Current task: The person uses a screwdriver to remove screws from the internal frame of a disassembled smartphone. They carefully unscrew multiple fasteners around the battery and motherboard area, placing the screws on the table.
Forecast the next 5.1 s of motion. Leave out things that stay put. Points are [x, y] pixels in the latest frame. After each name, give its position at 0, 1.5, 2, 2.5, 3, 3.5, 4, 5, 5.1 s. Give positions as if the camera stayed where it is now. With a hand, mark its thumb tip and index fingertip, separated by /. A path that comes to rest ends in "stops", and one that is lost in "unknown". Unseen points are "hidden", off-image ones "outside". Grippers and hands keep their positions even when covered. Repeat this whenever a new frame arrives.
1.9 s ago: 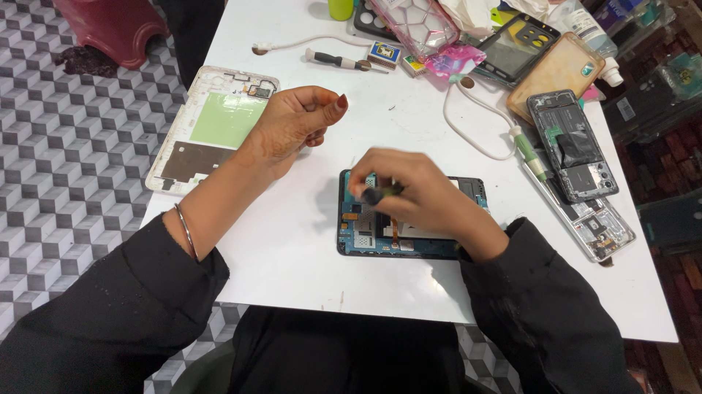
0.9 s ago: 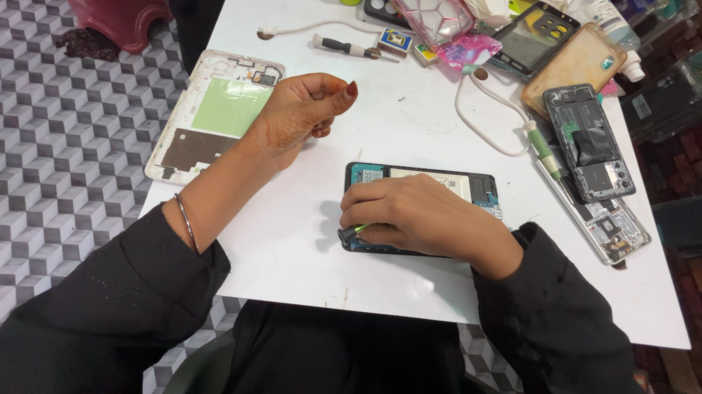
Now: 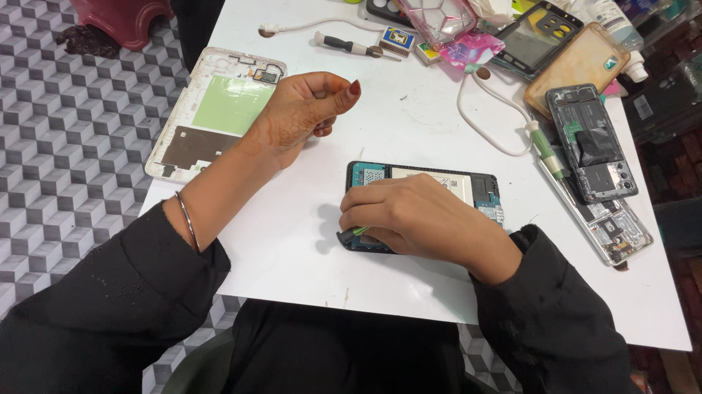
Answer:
green and black precision screwdriver: [361, 231] [357, 224] [359, 219] [361, 221] [358, 226] [362, 224] [363, 226] [405, 161] [397, 171]
left hand: [358, 90]/[353, 103] [365, 97]/[358, 109] [367, 95]/[360, 108] [369, 97]/[364, 111] [369, 97]/[363, 111] [371, 98]/[367, 112] [371, 98]/[367, 112] [341, 223]/[347, 213] [341, 237]/[344, 222]
right hand: [362, 235]/[350, 228] [361, 235]/[350, 222] [357, 233]/[350, 221] [362, 234]/[350, 223] [360, 238]/[348, 227] [364, 236]/[352, 225] [362, 238]/[350, 226] [411, 156]/[448, 114] [405, 165]/[436, 129]

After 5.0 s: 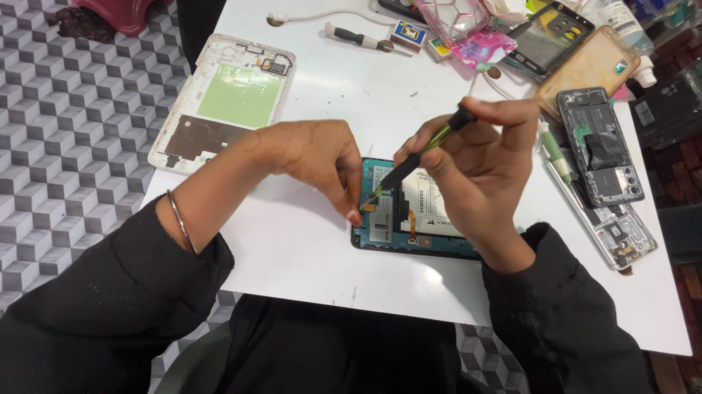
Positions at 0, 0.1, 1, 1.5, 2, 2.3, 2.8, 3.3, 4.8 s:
green and black precision screwdriver: [417, 156] [409, 167] [393, 185] [390, 189] [383, 218] [376, 222] [376, 220] [388, 211] [376, 219]
left hand: [345, 218]/[351, 208] [345, 233]/[348, 217] [343, 235]/[346, 221] [342, 235]/[346, 224] [349, 229]/[359, 217] [350, 242]/[369, 222] [350, 238]/[364, 222] [362, 239]/[393, 193] [357, 232]/[400, 208]
right hand: [424, 152]/[465, 109] [417, 161]/[452, 124] [399, 182]/[423, 145] [396, 185]/[417, 149] [364, 249]/[385, 201] [382, 226]/[384, 206] [358, 247]/[382, 201] [385, 219]/[392, 190] [365, 234]/[378, 197]

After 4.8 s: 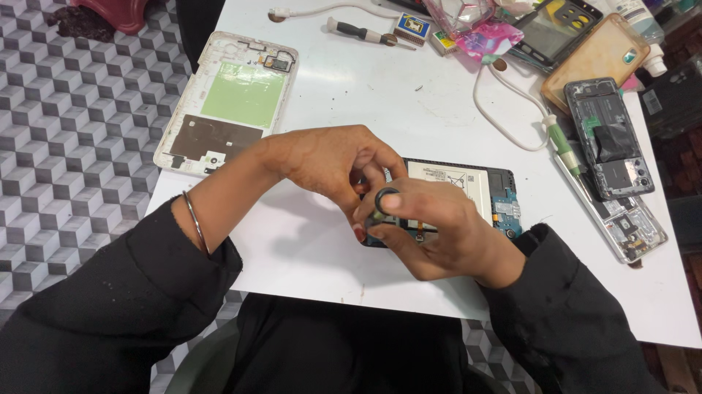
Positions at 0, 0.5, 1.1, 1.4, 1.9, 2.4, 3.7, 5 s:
green and black precision screwdriver: [378, 214] [384, 214] [380, 210] [376, 212] [384, 216] [417, 193] [450, 157] [465, 154]
left hand: [358, 228]/[401, 203] [356, 231]/[392, 209] [354, 234]/[386, 213] [355, 233]/[382, 216] [354, 236]/[372, 218] [352, 234]/[384, 221] [321, 89]/[322, 93] [397, 140]/[381, 132]
right hand: [367, 230]/[380, 192] [361, 234]/[388, 191] [373, 224]/[398, 187] [373, 224]/[391, 199] [364, 231]/[394, 195] [402, 192]/[461, 165] [452, 138]/[511, 122] [456, 140]/[507, 121]

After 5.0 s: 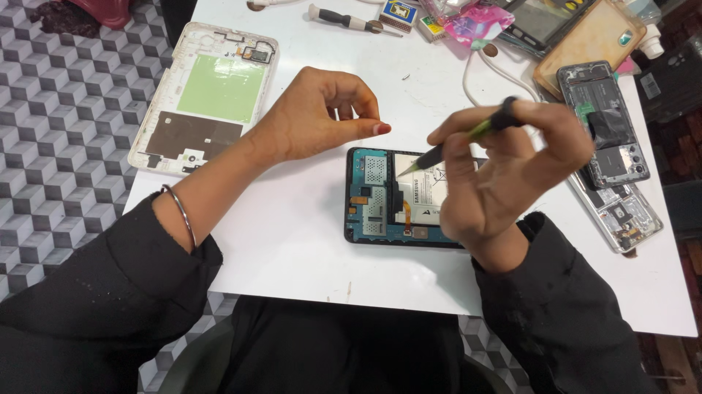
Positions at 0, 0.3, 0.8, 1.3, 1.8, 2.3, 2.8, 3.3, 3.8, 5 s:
green and black precision screwdriver: [452, 147] [465, 131] [456, 156] [481, 125] [429, 127] [424, 129] [419, 133] [417, 139] [412, 126] [435, 153]
left hand: [386, 133]/[370, 125] [378, 121]/[365, 113] [375, 142]/[365, 133] [347, 215]/[345, 206] [349, 209]/[340, 198] [349, 208]/[339, 198] [351, 208]/[343, 198] [355, 207]/[346, 198] [358, 207]/[351, 198] [364, 168]/[360, 161]
right hand: [444, 133]/[493, 111] [427, 118]/[462, 77] [457, 121]/[440, 129] [473, 112]/[459, 126] [401, 128]/[428, 114] [394, 128]/[422, 118] [382, 142]/[416, 118] [400, 155]/[411, 136] [385, 149]/[402, 128] [375, 158]/[398, 143]

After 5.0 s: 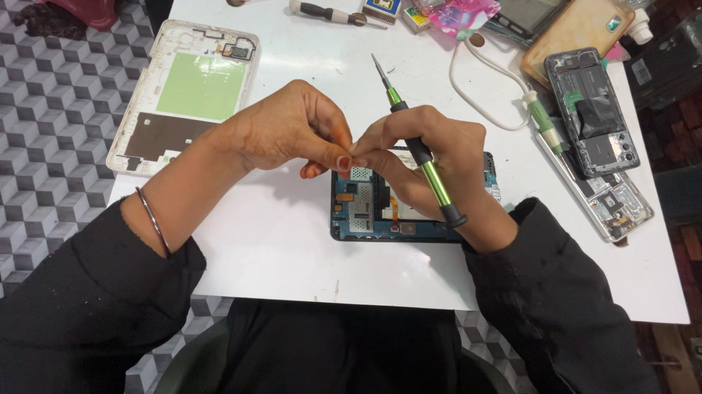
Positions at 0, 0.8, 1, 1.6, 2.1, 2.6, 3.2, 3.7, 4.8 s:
green and black precision screwdriver: [419, 148] [415, 102] [411, 105] [451, 96] [521, 80] [567, 70] [475, 102] [480, 83] [576, 124]
left hand: [349, 164]/[345, 158] [349, 92]/[357, 67] [351, 94]/[355, 70] [361, 137]/[365, 118] [346, 111]/[346, 101] [327, 104]/[334, 102] [267, 56]/[273, 46] [235, 37]/[245, 28] [238, 44]/[244, 32]
right hand: [359, 154]/[381, 137] [382, 111]/[397, 97] [385, 120]/[393, 102] [432, 104]/[438, 86] [507, 79]/[514, 56] [537, 65]/[552, 54] [449, 112]/[460, 92] [453, 81]/[465, 70] [544, 135]/[557, 125]

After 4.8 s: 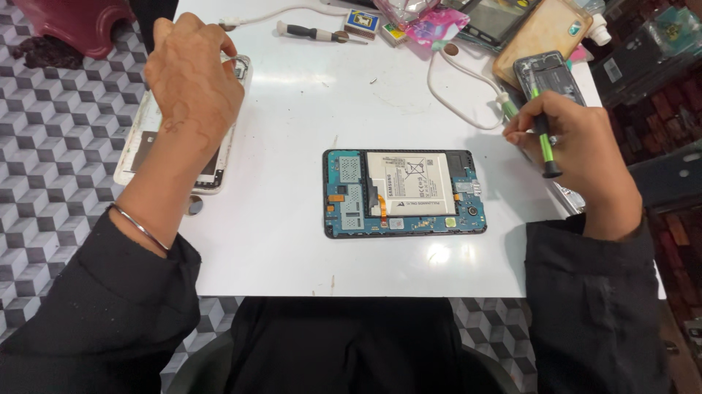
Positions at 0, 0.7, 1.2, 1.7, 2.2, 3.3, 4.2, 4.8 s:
green and black precision screwdriver: [541, 125] [540, 147] [539, 145] [580, 117] [546, 124] [588, 93] [562, 182] [559, 180]
left hand: [223, 69]/[228, 58] [229, 72]/[227, 64] [233, 75]/[230, 67] [232, 76]/[229, 69] [232, 78]/[230, 72] [355, 87]/[355, 84] [461, 211]/[479, 197] [441, 212]/[479, 199]
right hand: [514, 137]/[524, 127] [500, 171]/[518, 156] [507, 181]/[524, 156] [550, 101]/[556, 107] [503, 146]/[514, 135] [545, 98]/[566, 95] [516, 195]/[536, 196] [517, 192]/[520, 182]

